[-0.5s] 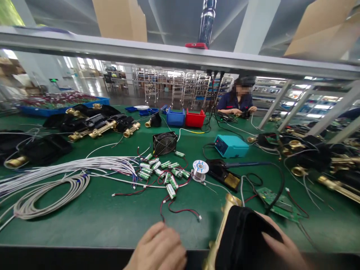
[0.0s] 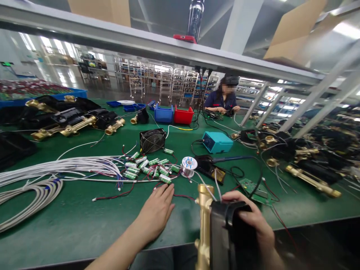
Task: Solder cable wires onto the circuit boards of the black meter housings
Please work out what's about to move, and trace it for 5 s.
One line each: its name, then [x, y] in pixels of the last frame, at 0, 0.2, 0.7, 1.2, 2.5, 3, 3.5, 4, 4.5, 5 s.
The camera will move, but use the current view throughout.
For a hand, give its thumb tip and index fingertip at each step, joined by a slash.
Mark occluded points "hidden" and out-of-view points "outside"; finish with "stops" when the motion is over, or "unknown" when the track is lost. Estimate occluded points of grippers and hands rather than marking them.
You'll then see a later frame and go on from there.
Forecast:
black meter housing with brass pipe: [226, 234] [211, 234] [196, 202] [192, 208] [209, 222] [210, 220] [211, 219] [206, 215] [194, 214] [197, 213]
grey meter cable: [216, 180] [200, 178] [177, 175] [148, 174] [123, 188] [116, 200] [152, 232] [183, 260] [169, 246] [170, 226]
left hand: [172, 203]/[177, 191] [173, 199]/[180, 193] [182, 183]/[184, 180] [162, 170]/[164, 174] [111, 177]/[113, 176] [84, 178]/[95, 174] unknown
right hand: [237, 209]/[224, 198] [218, 207]/[208, 197] [192, 182]/[188, 183] [197, 191]/[191, 189] [220, 207]/[218, 187] unknown

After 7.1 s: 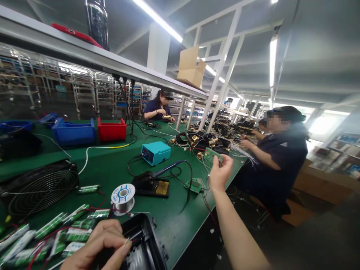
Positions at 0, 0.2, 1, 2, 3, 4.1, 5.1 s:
green circuit board with display: [213, 156] [219, 162] [179, 187] [148, 229] stops
blue soldering iron: [164, 170] [164, 170] [164, 170] [164, 170] [190, 164] [192, 200] [188, 203]
right hand: [215, 153]/[217, 152] [219, 166]/[222, 162] [187, 186]/[190, 180] [138, 206]/[134, 203] [186, 158]/[185, 165] [196, 187]/[189, 197] [189, 190]/[183, 201]

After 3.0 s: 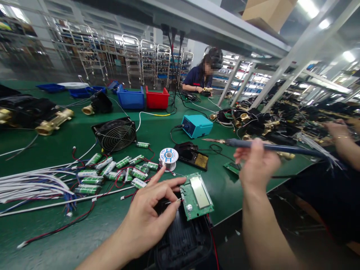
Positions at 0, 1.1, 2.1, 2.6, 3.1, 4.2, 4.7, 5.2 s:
blue soldering iron: [250, 145] [254, 188] [247, 189] [247, 188] [218, 175] [218, 182] [250, 180] [252, 193]
right hand: [249, 136]/[241, 145] [267, 175]/[251, 184] [255, 176]/[243, 185] [258, 175]/[244, 184] [204, 191]/[200, 186] [207, 191]/[197, 183] [260, 178]/[249, 173] [270, 179]/[251, 187]

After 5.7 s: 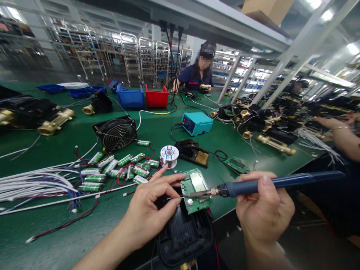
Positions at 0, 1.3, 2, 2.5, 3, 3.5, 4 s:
black meter housing with brass pipe: [184, 234] [184, 234] [173, 198] stops
green circuit board with display: [196, 191] [196, 192] [189, 174] stops
blue soldering iron: [247, 187] [210, 182] [204, 172] [203, 173] [202, 169] stops
grey meter cable: [180, 197] [179, 198] [141, 251] stops
grey meter cable: hidden hidden outside outside [156, 269] [145, 255] [149, 268]
left hand: [177, 193]/[179, 203] [177, 193]/[179, 204] [153, 261]/outside outside unknown
right hand: [262, 173]/[245, 181] [200, 209]/[202, 192] [190, 188]/[195, 174] stops

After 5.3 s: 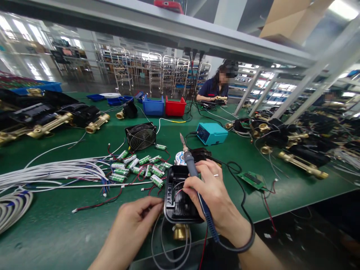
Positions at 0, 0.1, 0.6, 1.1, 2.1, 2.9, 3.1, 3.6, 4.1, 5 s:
blue soldering iron: [195, 176] [201, 172] [203, 172] [218, 172] [248, 169] [241, 181] [241, 180] [240, 180] [240, 170] [198, 173]
grey meter cable: [152, 240] [153, 239] [189, 182] [187, 182] stops
left hand: [167, 204]/[168, 209] [167, 194]/[170, 192] [185, 182]/[187, 187] [183, 179]/[184, 187] stops
right hand: [187, 182]/[185, 186] [191, 180]/[190, 184] [196, 180]/[195, 185] [203, 189]/[207, 177] [251, 173]/[246, 160] [251, 170]/[238, 176] [249, 170]/[236, 175] [249, 171]/[235, 176] [248, 172]/[239, 164] [191, 179]/[186, 184]

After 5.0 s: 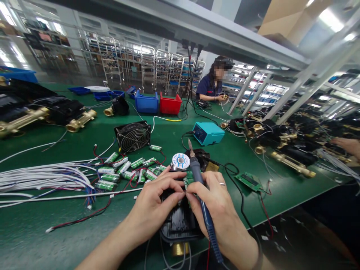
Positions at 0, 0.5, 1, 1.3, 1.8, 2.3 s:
green circuit board with display: [191, 182] [197, 188] stops
blue soldering iron: [199, 180] [241, 174] [246, 188] [243, 188] [244, 189] [238, 173]
right hand: [191, 188]/[186, 194] [243, 179]/[239, 166] [259, 175]/[244, 183] [256, 175]/[242, 183] [255, 175]/[242, 183] [237, 185]/[239, 170]

